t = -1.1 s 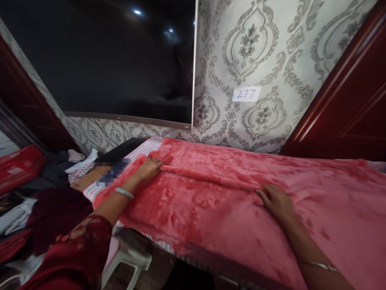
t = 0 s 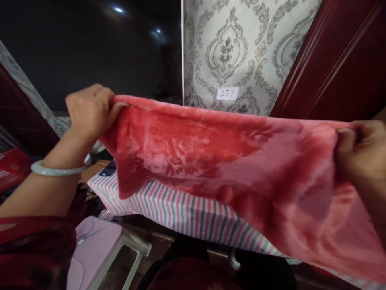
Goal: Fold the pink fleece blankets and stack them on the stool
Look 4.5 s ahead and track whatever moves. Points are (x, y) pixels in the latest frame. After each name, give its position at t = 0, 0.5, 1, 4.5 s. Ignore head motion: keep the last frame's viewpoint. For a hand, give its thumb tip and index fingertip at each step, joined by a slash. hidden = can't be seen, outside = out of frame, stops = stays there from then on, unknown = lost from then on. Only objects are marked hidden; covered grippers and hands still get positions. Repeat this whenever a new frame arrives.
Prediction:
pink fleece blanket: (259, 169) (253, 171) (238, 182) (236, 166)
left hand: (125, 102)/(111, 104) (147, 100)/(135, 99) (163, 145)/(163, 145) (144, 136)/(144, 140)
right hand: (338, 129)/(339, 127) (299, 118)/(301, 116) (253, 152)/(256, 154) (264, 148)/(260, 145)

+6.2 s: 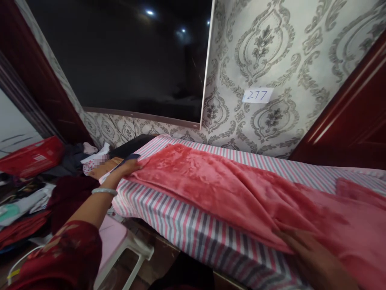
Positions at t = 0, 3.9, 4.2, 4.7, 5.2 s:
pink fleece blanket: (265, 201) (269, 194) (262, 192) (260, 200) (230, 197)
right hand: (293, 248)/(272, 229) (279, 224)/(269, 209) (272, 217)/(258, 204) (283, 240)/(264, 227) (315, 206)/(302, 203)

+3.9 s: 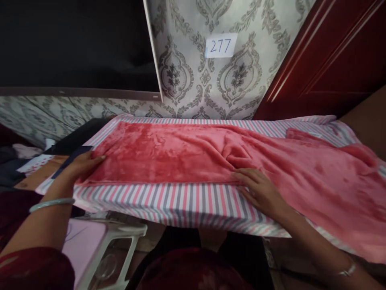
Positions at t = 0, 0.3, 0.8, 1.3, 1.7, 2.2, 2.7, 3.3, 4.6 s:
pink fleece blanket: (232, 160) (228, 158) (225, 166) (200, 170) (204, 171) (204, 174) (202, 178) (198, 170) (198, 170)
right hand: (241, 183)/(232, 173) (236, 177)/(225, 169) (244, 196)/(229, 190) (268, 160)/(259, 159) (259, 145)/(256, 139) (270, 123)/(265, 125) (260, 135)/(257, 136) (273, 119)/(268, 119) (249, 129)/(247, 129)

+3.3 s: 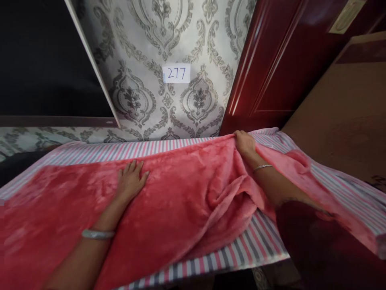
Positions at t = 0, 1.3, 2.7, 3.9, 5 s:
pink fleece blanket: (172, 205) (173, 203) (180, 189) (138, 215) (138, 221)
left hand: (147, 172)/(142, 163) (159, 156)/(158, 157) (159, 154)/(157, 159) (181, 175)/(187, 177) (176, 179)/(180, 174)
right hand: (237, 138)/(233, 138) (218, 148)/(217, 148) (302, 160)/(298, 161) (185, 288)/(179, 256) (290, 286)/(280, 265)

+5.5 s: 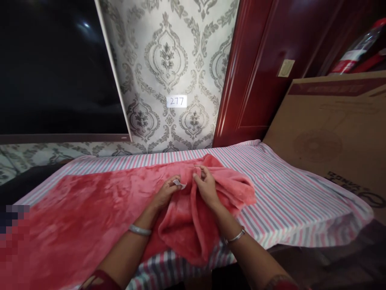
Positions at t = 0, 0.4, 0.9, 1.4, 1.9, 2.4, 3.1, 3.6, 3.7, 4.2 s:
pink fleece blanket: (142, 211) (144, 209) (136, 207) (140, 205) (141, 205) (145, 204) (144, 207) (151, 204) (151, 203) (143, 207)
left hand: (183, 186)/(180, 184) (183, 191)/(186, 191) (181, 180)/(186, 181) (203, 219)/(208, 198) (212, 219)/(215, 217) (182, 181)/(181, 173) stops
right hand: (193, 173)/(194, 168) (189, 173)/(189, 162) (224, 144)/(228, 145) (249, 138)/(253, 138) (243, 136)/(246, 135) (264, 144)/(269, 145) (271, 182)/(269, 176) (270, 168)/(275, 172) (270, 166)/(274, 171) (255, 175)/(254, 167)

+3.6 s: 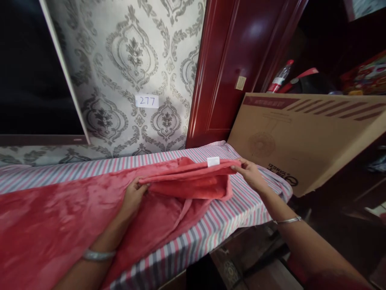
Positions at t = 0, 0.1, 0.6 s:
pink fleece blanket: (115, 217) (114, 217) (104, 223)
right hand: (230, 166)/(234, 169) (230, 164)/(234, 169) (220, 173)/(220, 166)

